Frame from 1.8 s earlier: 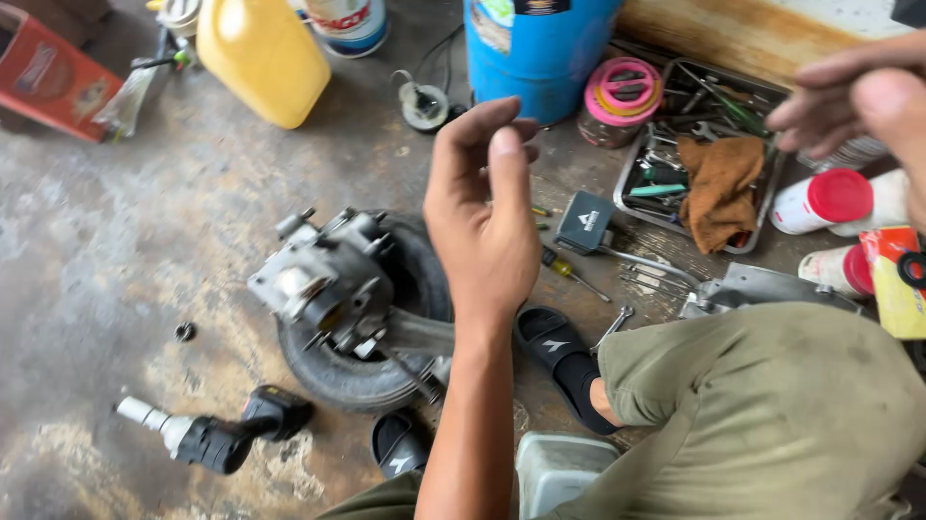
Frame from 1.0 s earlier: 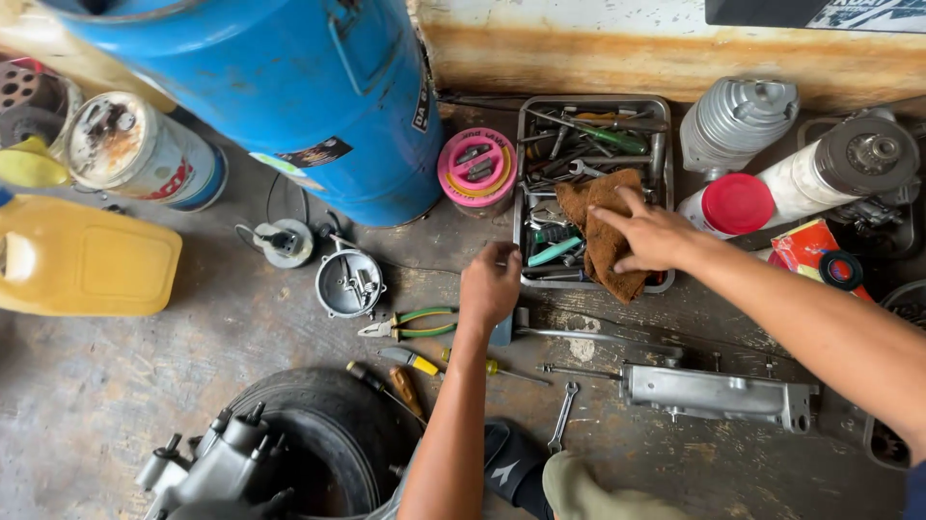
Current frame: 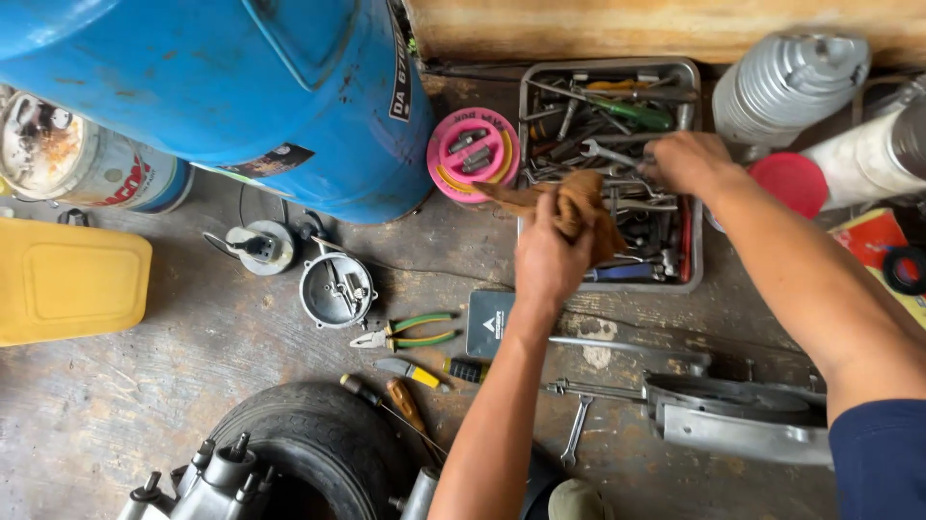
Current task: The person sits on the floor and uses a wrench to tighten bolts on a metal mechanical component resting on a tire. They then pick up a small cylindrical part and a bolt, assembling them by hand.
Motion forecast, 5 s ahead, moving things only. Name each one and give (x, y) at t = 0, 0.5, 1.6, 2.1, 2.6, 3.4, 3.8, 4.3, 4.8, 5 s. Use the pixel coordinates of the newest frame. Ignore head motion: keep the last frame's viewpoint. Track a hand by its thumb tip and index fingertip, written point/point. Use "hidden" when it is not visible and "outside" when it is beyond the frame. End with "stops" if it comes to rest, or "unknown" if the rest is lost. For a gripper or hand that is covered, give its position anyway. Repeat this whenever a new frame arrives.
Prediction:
silver combination wrench: (619, 156) hidden (279, 515) (425, 425) (426, 501) (409, 518) (416, 506) (418, 497) (412, 503) (420, 487)
grey metal engine casing with swing arm: (217, 500) (217, 500) (217, 500) (217, 500) (214, 482) (209, 509) outside (216, 515) outside (219, 506)
left hand: (593, 229)/(561, 189) (548, 231)/(534, 202) (331, 460)/(322, 445) (346, 472)/(346, 443) (368, 425)/(362, 413) (386, 431)/(378, 432) (414, 471)/(385, 454) (440, 483)/(394, 445) (425, 443)/(392, 442) (432, 420)/(400, 401)
right hand: (642, 169)/(651, 163) (659, 128)/(659, 125) outside (422, 441)/(410, 424) (425, 518)/(431, 477) (399, 515)/(411, 473) (406, 513)/(406, 489) (412, 519)/(422, 480) outside/(421, 490) (408, 507)/(425, 476)

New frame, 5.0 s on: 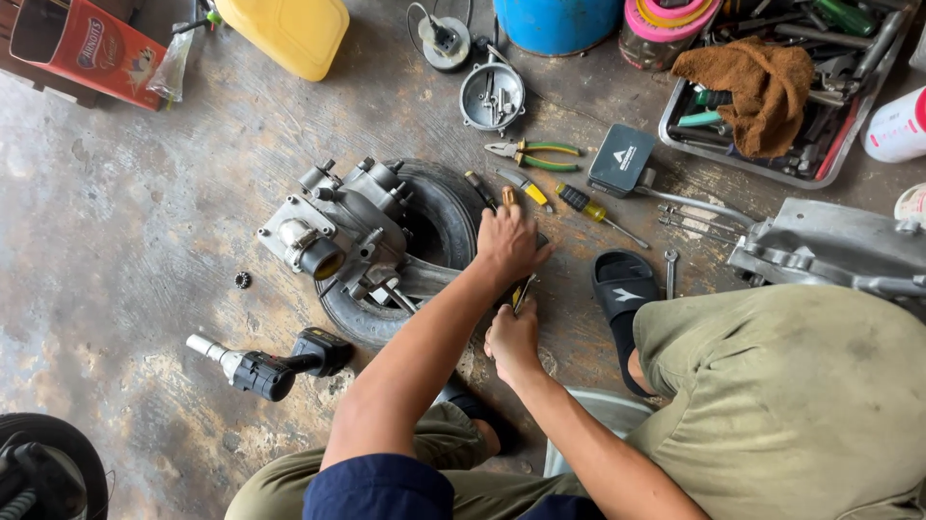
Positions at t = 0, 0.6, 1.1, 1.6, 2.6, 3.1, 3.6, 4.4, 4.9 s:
silver combination wrench: (521, 299) (521, 299) (517, 301) (507, 323) (512, 312) (515, 310) (510, 321) (515, 312) (509, 317)
grey metal engine casing with swing arm: (359, 250) (363, 254) (365, 249) (373, 247) (374, 249) (372, 249) (367, 249) (348, 271) (348, 271)
left hand: (552, 245)/(523, 228) (558, 240)/(527, 244) (494, 252)/(499, 249) (495, 237)/(496, 245) (494, 242)/(495, 249) (490, 245)/(492, 248) (486, 231)/(486, 231) (434, 256)/(437, 246) (432, 267)/(433, 266)
right hand: (509, 306)/(524, 296) (505, 308)/(521, 291) (506, 309)/(520, 290) (492, 326)/(498, 311) (493, 324)/(529, 289) (509, 314)/(521, 295) (505, 319)/(532, 289) (513, 295)/(514, 288) (500, 308)/(519, 275)

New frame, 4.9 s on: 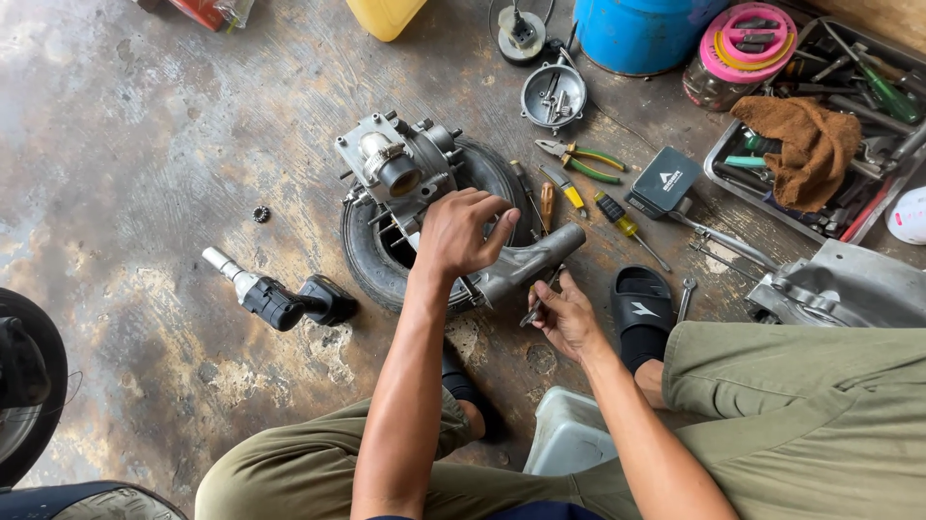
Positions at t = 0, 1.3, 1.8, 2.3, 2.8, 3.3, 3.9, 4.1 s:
silver combination wrench: (543, 296) (531, 310) (605, 271) (582, 206) (569, 211) (565, 217) (561, 215) (598, 198)
grey metal engine casing with swing arm: (422, 199) (422, 199) (427, 205) (432, 211) stops
left hand: (512, 212)/(507, 215) (440, 315)/(457, 314) (498, 307)/(500, 302) (566, 275)/(552, 280) (554, 263)/(546, 272) (549, 260)/(552, 274) (576, 272)/(573, 276) (579, 272)/(565, 275)
right hand: (540, 282)/(557, 261) (532, 301)/(533, 299) (612, 251)/(586, 274) (574, 201)/(578, 203) (553, 207)/(561, 213) (548, 218)/(554, 228) (543, 219)/(548, 224) (602, 181)/(596, 185)

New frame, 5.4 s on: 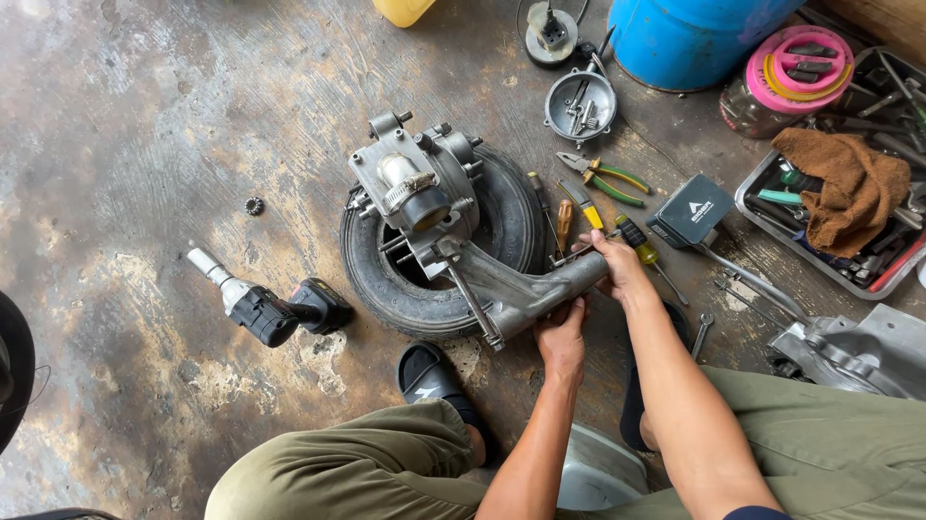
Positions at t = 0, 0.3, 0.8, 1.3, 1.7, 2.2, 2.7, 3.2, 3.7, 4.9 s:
silver combination wrench: (586, 250) (591, 246) (603, 239) (573, 259) (614, 230) (589, 234) (604, 248) (611, 238) (632, 229) (564, 273)
right hand: (598, 227)/(586, 235) (599, 226)/(593, 235) (605, 218)/(597, 233) (589, 239)/(583, 250) (632, 209)/(619, 219) (572, 237)/(586, 242) (588, 245)/(596, 250) (617, 218)/(609, 230) (640, 208)/(632, 219) (552, 284)/(552, 276)

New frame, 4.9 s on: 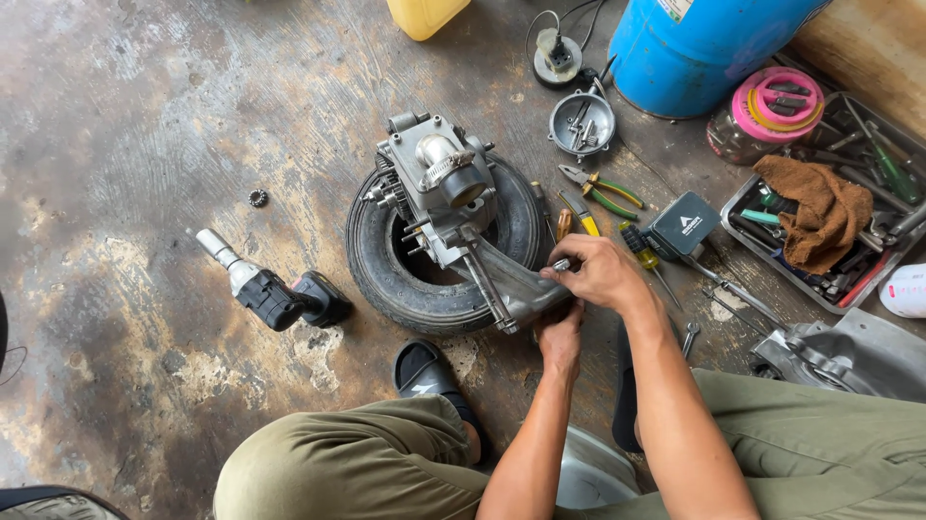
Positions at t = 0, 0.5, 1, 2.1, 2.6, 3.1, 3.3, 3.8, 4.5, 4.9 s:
silver combination wrench: (564, 264) (563, 255) (601, 239) (574, 238) (583, 228) (605, 239) (606, 234) (614, 231) (591, 284) (583, 293)
left hand: (583, 298)/(576, 305) (585, 302)/(574, 304) (578, 293)/(567, 296) (591, 294)/(569, 294) (585, 295)/(567, 295) (587, 296)/(573, 293) (584, 294)/(579, 290) (582, 297)/(571, 295) (577, 309)/(574, 302) (569, 256)/(573, 245)
right hand: (554, 273)/(554, 266) (548, 263)/(554, 257) (607, 224)/(609, 227) (555, 248)/(564, 243) (566, 240)/(574, 236) (615, 223)/(616, 224) (608, 220)/(611, 218) (619, 214)/(620, 210) (584, 284)/(590, 281) (580, 279)/(583, 282)

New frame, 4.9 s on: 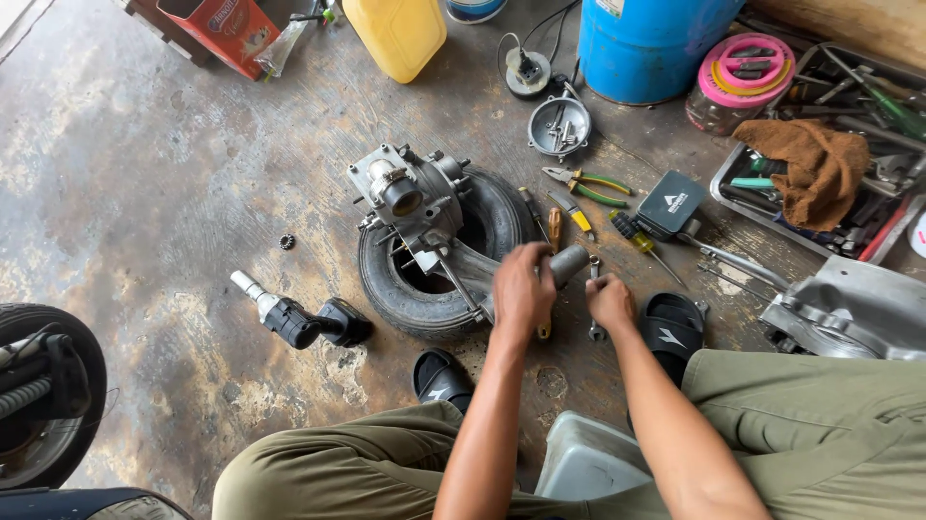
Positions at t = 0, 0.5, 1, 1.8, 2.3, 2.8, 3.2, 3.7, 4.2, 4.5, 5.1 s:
left hand: (547, 261)/(551, 250) (535, 244)/(530, 242) (539, 250)/(526, 255) (532, 249)/(525, 254) (525, 249)/(526, 257) (536, 259)/(537, 256) stops
right hand: (590, 283)/(595, 286) (573, 282)/(562, 299) (570, 283)/(561, 298) (571, 284)/(564, 298) (566, 288)/(561, 297) (559, 290)/(561, 296) (561, 290)/(563, 294) (568, 287)/(560, 299) (561, 288)/(562, 292) (563, 288)/(559, 294) (570, 284)/(556, 299)

